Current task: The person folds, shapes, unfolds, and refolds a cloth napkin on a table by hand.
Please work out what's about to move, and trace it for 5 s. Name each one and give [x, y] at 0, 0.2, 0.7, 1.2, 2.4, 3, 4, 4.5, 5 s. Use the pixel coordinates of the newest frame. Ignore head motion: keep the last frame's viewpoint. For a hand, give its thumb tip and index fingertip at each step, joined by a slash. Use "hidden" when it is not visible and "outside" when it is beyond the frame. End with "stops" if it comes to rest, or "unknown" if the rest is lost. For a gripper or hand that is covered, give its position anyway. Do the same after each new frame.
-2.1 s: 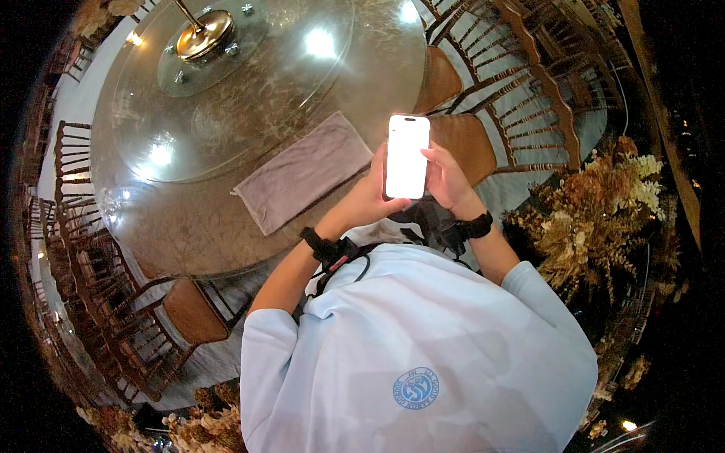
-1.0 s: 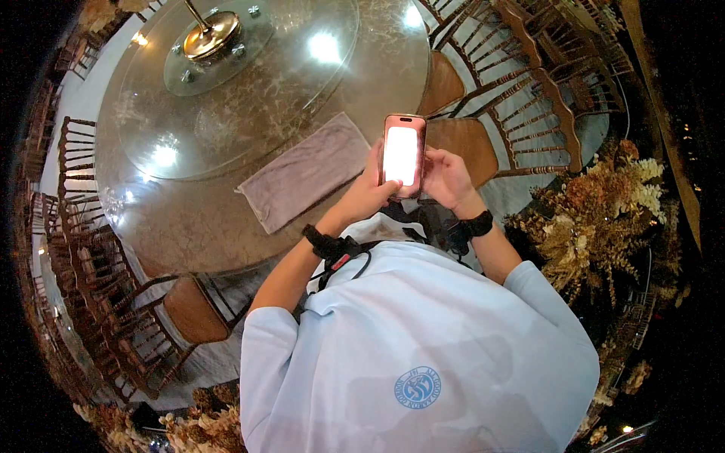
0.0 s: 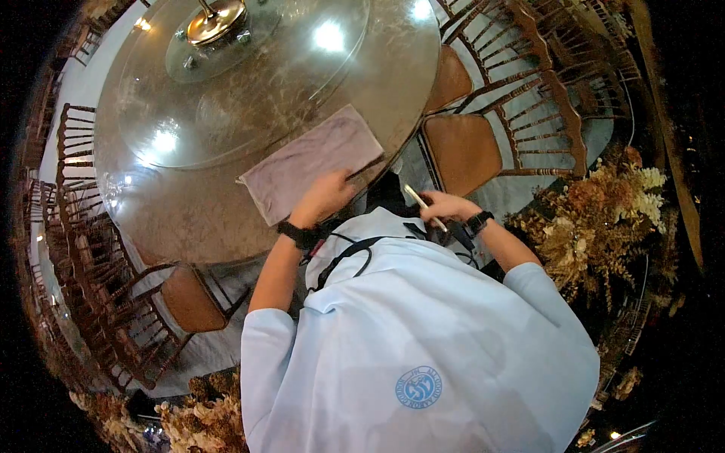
smartphone: [425, 207] [441, 239] hidden hidden hidden hidden hidden hidden hidden
left hand: [357, 193]/[356, 179] [304, 196]/[302, 186] [294, 194]/[292, 187] [295, 195]/[294, 188] [301, 197]/[288, 175] [296, 193]/[285, 172] stops
right hand: [424, 219]/[416, 205] [448, 254]/[454, 256] [413, 237]/[406, 226] [408, 222]/[405, 216] [343, 180]/[332, 163] [343, 177]/[331, 161] stops

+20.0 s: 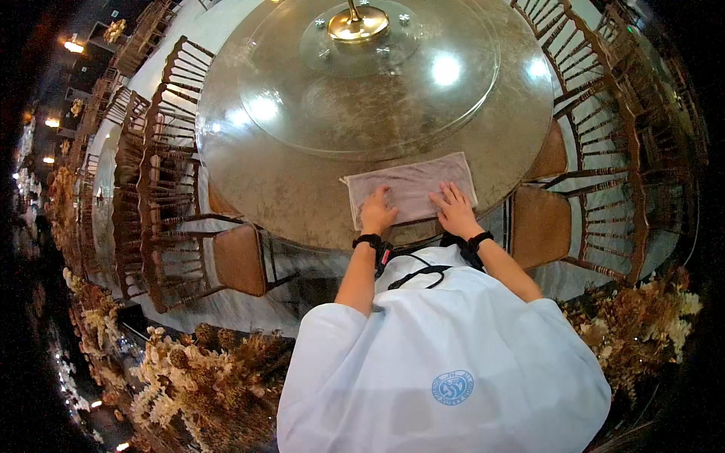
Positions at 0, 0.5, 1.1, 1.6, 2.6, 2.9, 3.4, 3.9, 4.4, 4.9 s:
left hand: [395, 210]/[387, 189] [394, 209]/[385, 188] [397, 208]/[387, 188] [397, 208]/[387, 186] [394, 220]/[388, 201] [394, 224]/[389, 205] [390, 223]/[390, 206] [386, 220]/[389, 211] [386, 222]/[383, 214] [375, 217]/[369, 205]
right hand: [442, 213]/[431, 195] [442, 211]/[431, 193] [443, 213]/[432, 193] [444, 213]/[433, 193] [445, 214]/[436, 203] [443, 209]/[435, 202] [429, 204]/[432, 199] [431, 205]/[431, 193] [445, 206]/[441, 193] [446, 209]/[446, 187]

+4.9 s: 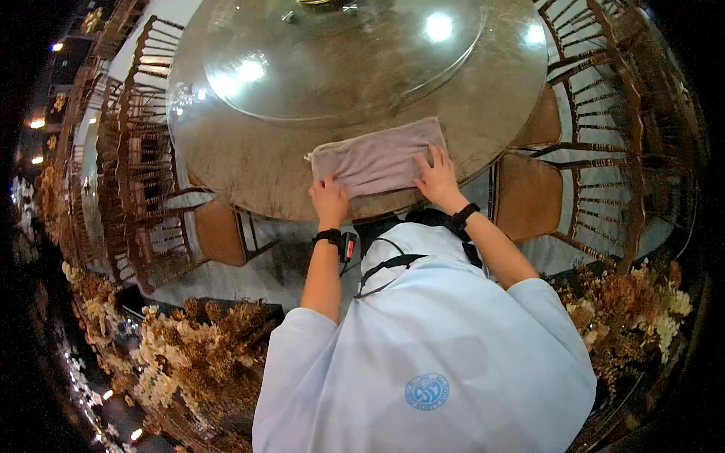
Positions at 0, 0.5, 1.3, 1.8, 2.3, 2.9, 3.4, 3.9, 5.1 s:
mauve cloth napkin: [378, 160] [378, 161] [371, 141] [367, 129] [366, 127] [342, 150] [284, 113] [283, 109] [299, 108]
left hand: [341, 187]/[335, 174] [366, 192]/[350, 169] unknown

